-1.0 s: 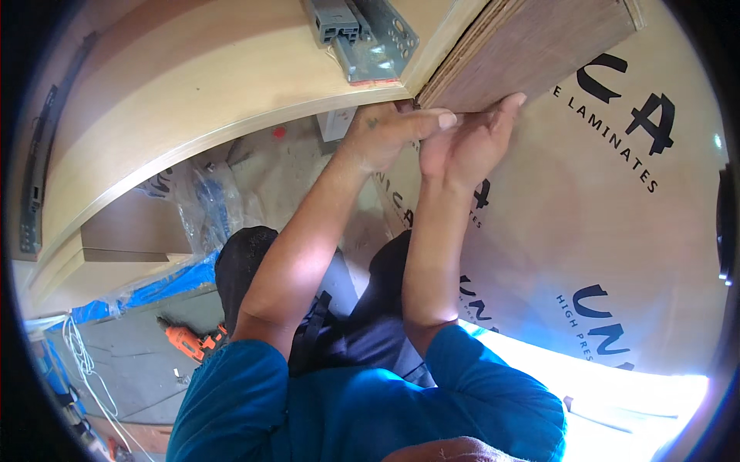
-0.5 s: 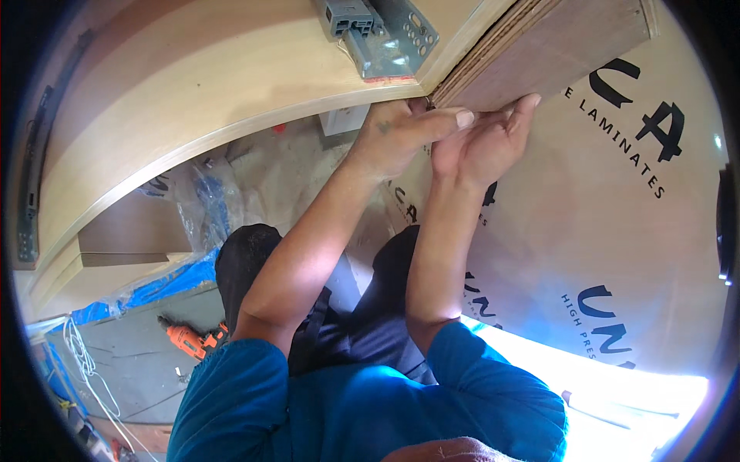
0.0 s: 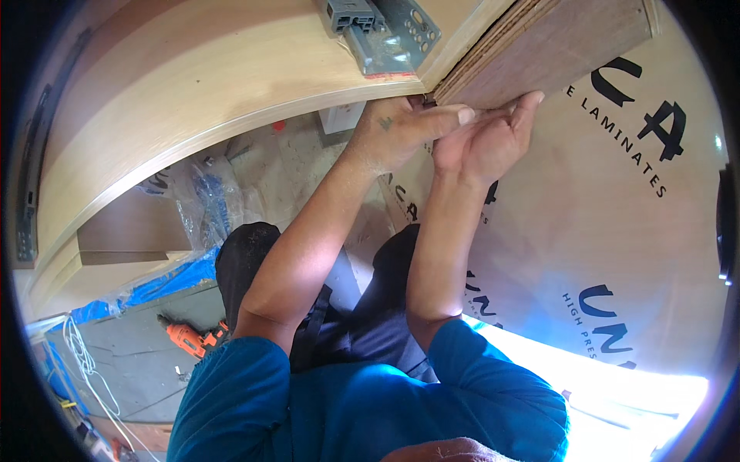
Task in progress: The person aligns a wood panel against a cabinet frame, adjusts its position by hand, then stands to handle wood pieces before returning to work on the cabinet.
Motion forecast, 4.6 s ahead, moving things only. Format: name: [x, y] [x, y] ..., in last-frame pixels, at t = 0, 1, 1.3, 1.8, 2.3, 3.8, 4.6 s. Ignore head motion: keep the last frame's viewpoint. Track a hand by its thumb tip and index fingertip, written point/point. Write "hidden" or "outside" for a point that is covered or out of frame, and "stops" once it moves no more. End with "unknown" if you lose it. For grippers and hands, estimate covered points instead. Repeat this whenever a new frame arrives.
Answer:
left hand: [468, 116]/[462, 70] [469, 122]/[466, 106] [461, 113]/[463, 88] [465, 110]/[465, 89] [472, 121]/[464, 95] [400, 50]/[415, 42] [324, 110]/[344, 102]
right hand: [542, 97]/[518, 55] [542, 102]/[520, 60] [543, 97]/[519, 53] [543, 100]/[522, 58] [534, 111]/[502, 75] [527, 101]/[492, 73] [396, 190]/[416, 140]

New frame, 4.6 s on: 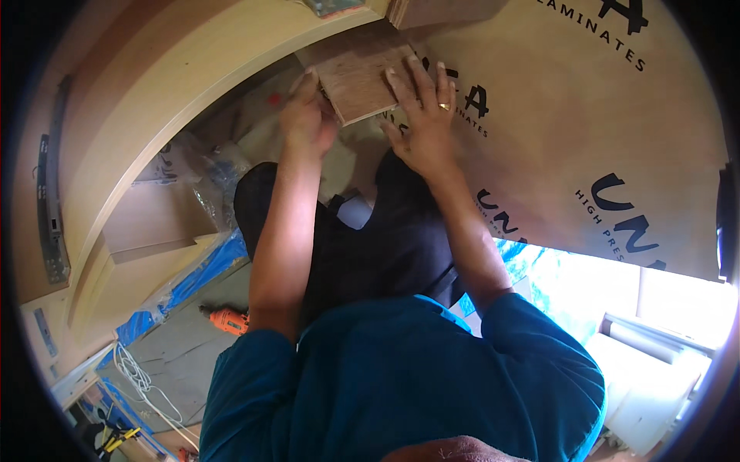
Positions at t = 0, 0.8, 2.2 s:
small plywood piece with white label: [358, 72] [377, 63] hidden
left hand: [306, 67]/[323, 56] [313, 43]/[353, 30] outside
right hand: [392, 122]/[397, 71] [406, 67]/[382, 62] [449, 9]/[429, 11]

